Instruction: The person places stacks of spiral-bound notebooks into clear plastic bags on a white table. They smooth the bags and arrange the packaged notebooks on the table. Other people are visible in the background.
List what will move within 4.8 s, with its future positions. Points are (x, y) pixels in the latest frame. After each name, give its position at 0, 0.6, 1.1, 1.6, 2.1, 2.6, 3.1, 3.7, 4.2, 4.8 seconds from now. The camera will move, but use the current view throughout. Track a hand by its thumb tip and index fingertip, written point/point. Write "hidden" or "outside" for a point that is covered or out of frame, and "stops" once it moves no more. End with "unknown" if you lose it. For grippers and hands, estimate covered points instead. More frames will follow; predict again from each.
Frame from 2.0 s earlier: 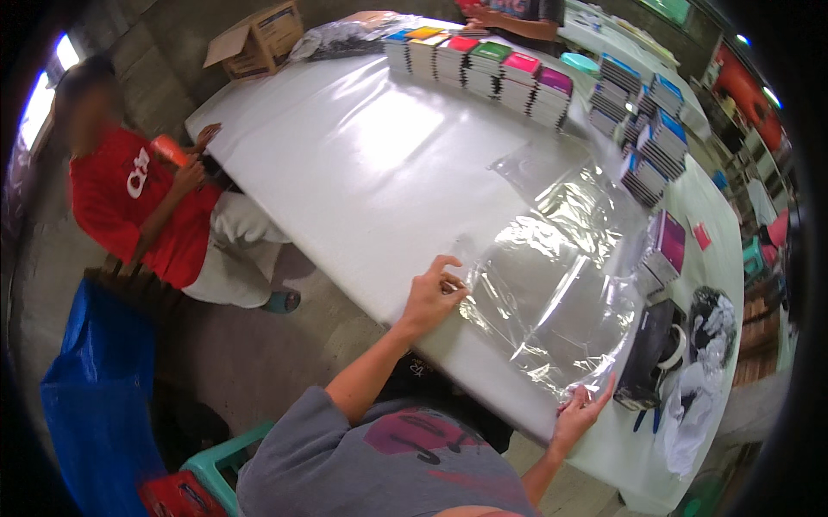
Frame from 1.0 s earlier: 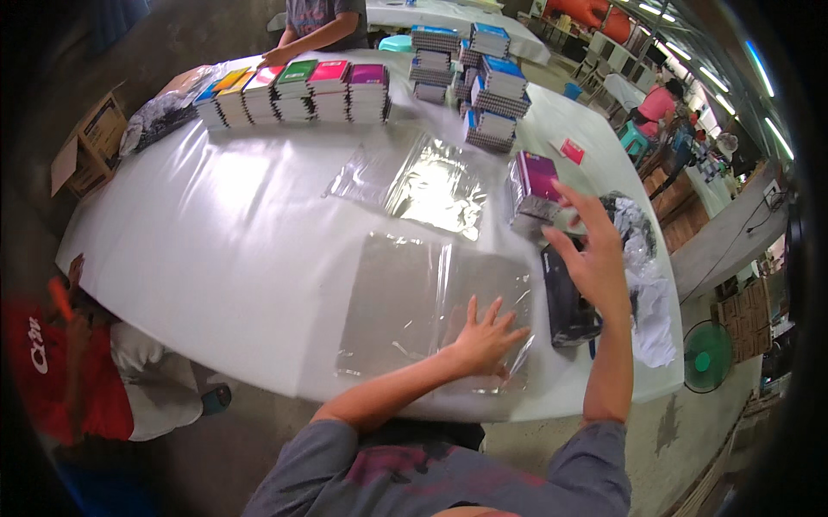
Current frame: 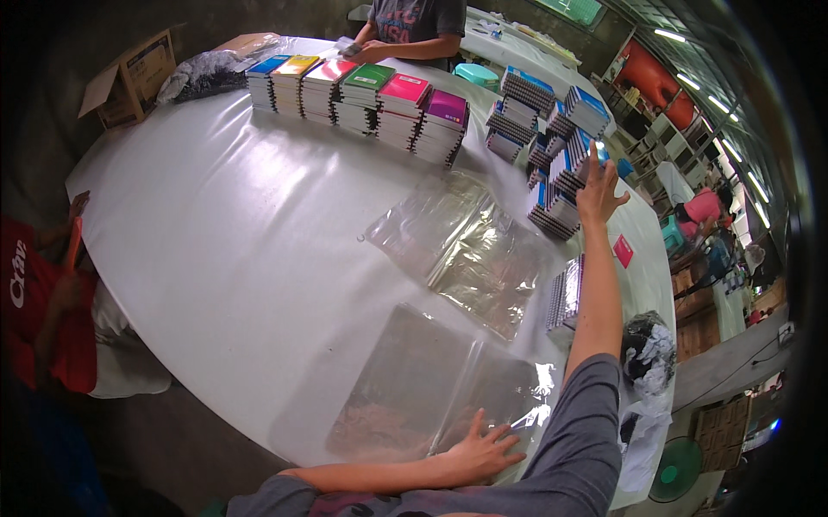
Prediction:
stack of spiral notebooks with blue cover: (581, 153) (584, 154) (584, 153) (601, 171) (494, 387) (464, 437) (467, 435) (468, 418) (466, 423) (458, 431)
clear plastic wrapping sheet: (442, 392) (441, 392) (442, 389) (432, 426) stops
left hand: (495, 466)/(518, 454) (481, 459)/(502, 445) (479, 457)/(500, 440) (526, 449)/(529, 381) (476, 389)/(495, 338) (453, 469)/(453, 389) (465, 464)/(444, 382) (461, 459)/(450, 392) (459, 453)/(447, 395) (455, 447)/(448, 394)
right hand: (591, 189)/(592, 144) (591, 190)/(596, 156) (590, 188)/(592, 155) (616, 220)/(614, 181) (490, 436)/(580, 413) (446, 463)/(502, 408) (444, 447)/(493, 402) (441, 436)/(475, 403) (478, 505)/(625, 421) (434, 469)/(468, 411)

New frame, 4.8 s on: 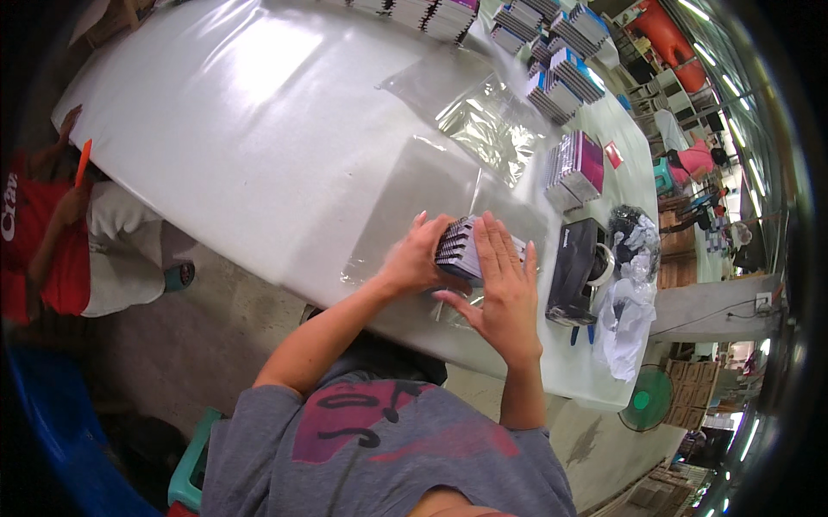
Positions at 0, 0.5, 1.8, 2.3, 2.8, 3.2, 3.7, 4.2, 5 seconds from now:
stack of spiral notebooks with blue cover: (474, 252) (480, 250) (473, 232) stops
clear plastic wrapping sheet: (448, 233) (448, 233) (444, 242) (454, 242) (458, 254) (460, 250) (482, 257) (493, 255) (495, 253)
left hand: (464, 286)/(458, 228) (458, 280)/(454, 224) (429, 273)/(398, 205) (425, 272)/(397, 206) (410, 232)/(411, 188) (399, 225)/(410, 186) (429, 248)/(436, 179) (463, 263)/(473, 190) (488, 280)/(473, 187)
right hand: (449, 300)/(486, 222) (449, 279)/(481, 238) (472, 225)/(472, 220) (467, 225)/(465, 222) (465, 232)/(462, 224) (464, 229)/(458, 224) (466, 235)/(461, 224) (463, 235)/(459, 227) (465, 232)/(465, 231)

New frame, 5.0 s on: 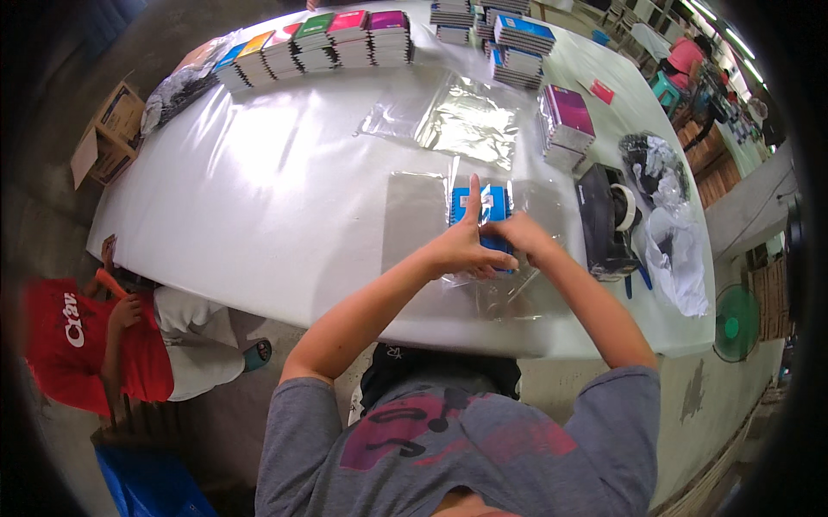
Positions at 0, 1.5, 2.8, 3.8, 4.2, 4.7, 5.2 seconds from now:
left hand: (508, 264)/(466, 184) (473, 269)/(486, 227) (472, 268)/(508, 223) (467, 269)/(488, 211) (476, 269)/(496, 205) (486, 269)/(483, 209) (502, 274)/(495, 213)
right hand: (477, 228)/(482, 227) (498, 216)/(512, 193) (495, 242)/(539, 192) (500, 198)/(511, 171) (510, 137)/(510, 113) (505, 245)/(483, 209) (504, 238)/(498, 229)

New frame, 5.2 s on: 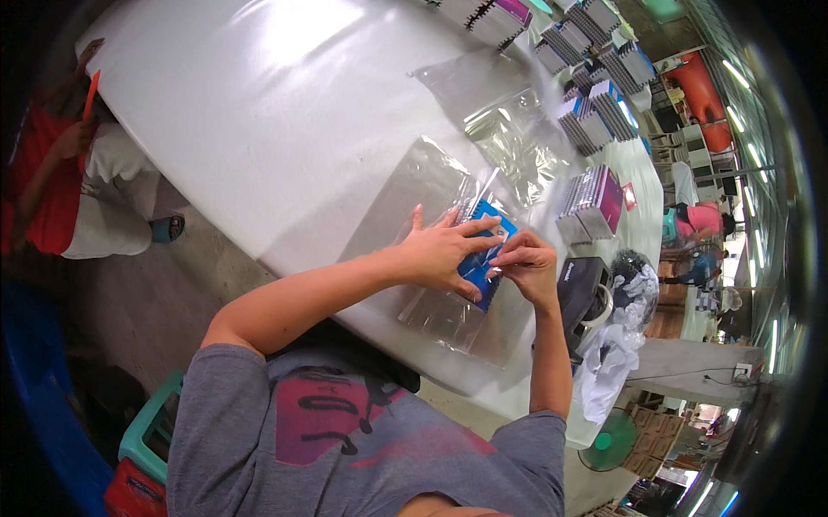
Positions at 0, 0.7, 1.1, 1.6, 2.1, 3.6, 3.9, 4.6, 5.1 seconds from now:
stack of spiral notebooks with blue cover: (481, 255) (473, 257) (478, 254) (499, 276) (500, 277) (483, 272) stops
clear plastic wrapping sheet: (474, 264) (471, 264) (473, 265) (490, 278) (494, 289) (476, 284) (479, 279) stops
left hand: (471, 304)/(497, 243) (458, 271)/(484, 220) (467, 287)/(500, 239) (480, 313)/(510, 252) (482, 317)/(511, 259) (460, 281)/(490, 235) (474, 303)/(503, 249) (496, 269)/(504, 239) (468, 275)/(491, 242)
right hand: (490, 270)/(493, 260) (484, 272)/(492, 260) (483, 273)/(490, 258) (511, 252)/(511, 235) (532, 314)/(534, 286) (498, 277)/(498, 270) (503, 275)/(501, 271) (487, 279)/(522, 213) (535, 301)/(574, 272)

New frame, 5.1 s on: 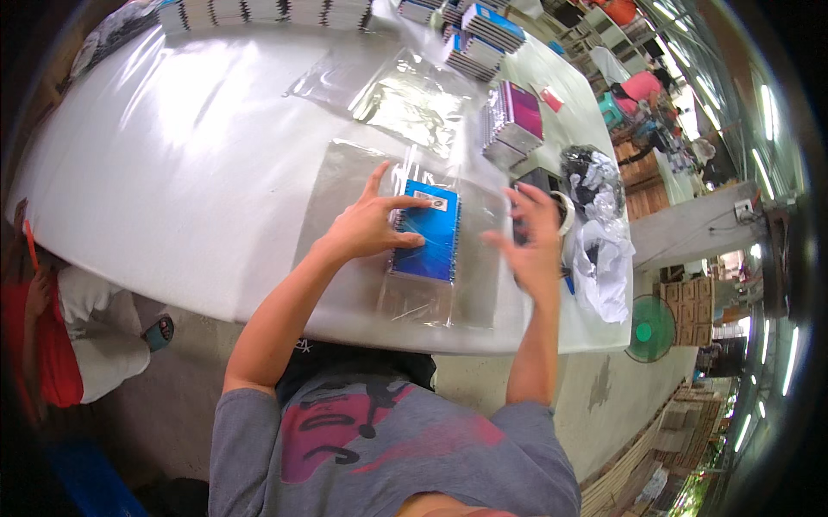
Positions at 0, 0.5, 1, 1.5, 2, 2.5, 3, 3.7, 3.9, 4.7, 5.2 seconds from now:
stack of spiral notebooks with blue cover: (427, 231) (428, 231) (428, 231) (429, 233) (428, 233) (429, 228) (396, 235) (411, 243) stops
clear plastic wrapping sheet: (424, 242) (426, 240) (427, 240) (428, 242) (427, 240) (427, 235) (399, 240) (411, 247) (411, 247) (411, 247) (418, 242)
left hand: (417, 245)/(425, 205) (420, 245)/(425, 205) (418, 244)/(424, 206) (419, 247)/(424, 205) (420, 248)/(427, 203) (429, 254)/(410, 194) (412, 283)/(362, 183) (391, 314)/(319, 167) (393, 315)/(324, 160) (398, 290)/(349, 215) (389, 270)/(397, 243)
right hand: (491, 239)/(515, 195) (567, 259)/(557, 265) (565, 288)/(559, 284) (503, 262)/(514, 225) (411, 225)/(432, 156) (431, 238)/(463, 197) (396, 282)/(452, 209) (538, 237)/(517, 160) (516, 242)/(496, 175) (488, 211)/(497, 153) (460, 195)/(460, 150)

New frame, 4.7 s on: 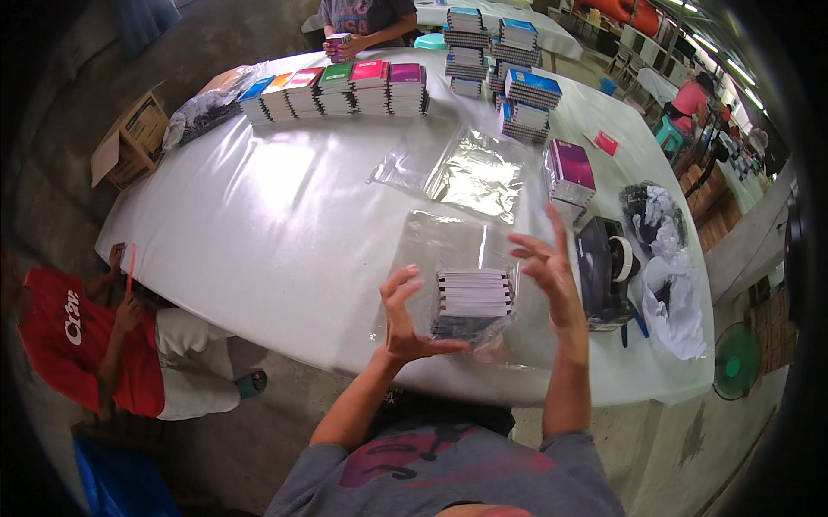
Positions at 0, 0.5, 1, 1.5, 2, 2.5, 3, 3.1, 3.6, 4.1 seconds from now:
left hand: (466, 343)/(419, 279) (458, 326)/(461, 301) (453, 326)/(476, 312) (451, 355)/(484, 324) (456, 365)/(485, 328) (441, 354)/(487, 318) (479, 279)/(491, 264) (487, 259)/(494, 251) (429, 327)/(454, 296) (441, 351)/(491, 325)
right hand: (528, 263)/(538, 212) (508, 254)/(503, 216) (553, 241)/(558, 178) (511, 333)/(506, 301) (508, 330)/(508, 303) (494, 331)/(495, 308) (495, 332)/(489, 310) (495, 331)/(489, 308) (493, 334)/(528, 293) (491, 330)/(488, 303)

